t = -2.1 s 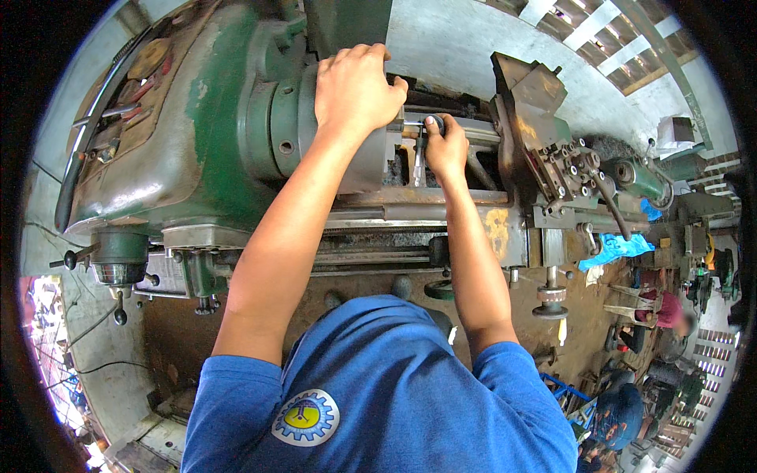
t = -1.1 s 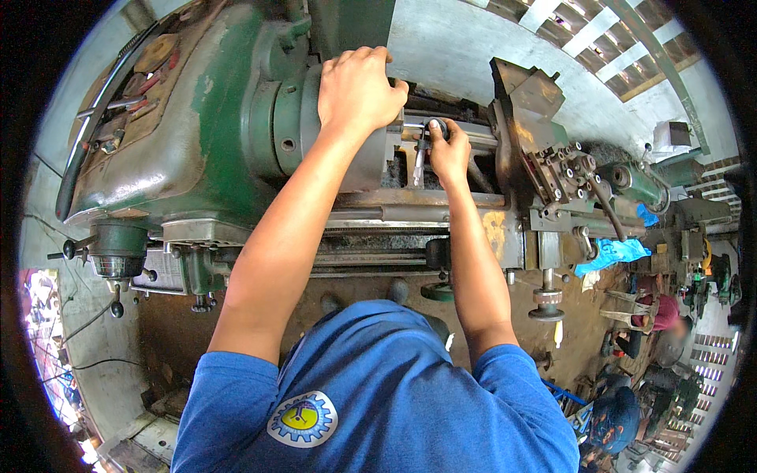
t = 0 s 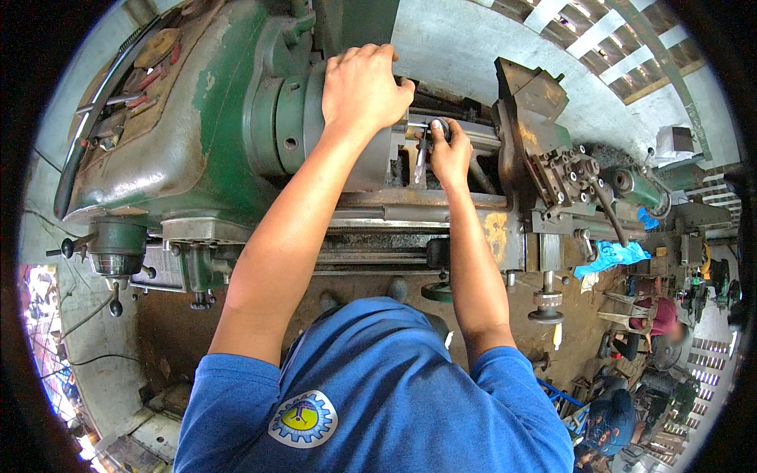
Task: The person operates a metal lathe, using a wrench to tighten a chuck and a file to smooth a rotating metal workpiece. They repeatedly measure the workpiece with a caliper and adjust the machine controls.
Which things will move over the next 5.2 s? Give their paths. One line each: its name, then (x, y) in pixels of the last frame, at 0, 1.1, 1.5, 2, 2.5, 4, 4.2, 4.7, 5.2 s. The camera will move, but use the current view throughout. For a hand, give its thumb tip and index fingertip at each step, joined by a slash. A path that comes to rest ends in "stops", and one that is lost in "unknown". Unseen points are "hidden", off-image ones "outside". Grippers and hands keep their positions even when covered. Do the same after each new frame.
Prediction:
right hand: (433, 123)/(436, 125) (430, 125)/(433, 126) (430, 120)/(433, 121) (434, 117)/(434, 121) (432, 115)/(437, 115) (435, 117)/(441, 119) (440, 116)/(446, 116) (417, 118)/(423, 118) (416, 118)/(423, 120)

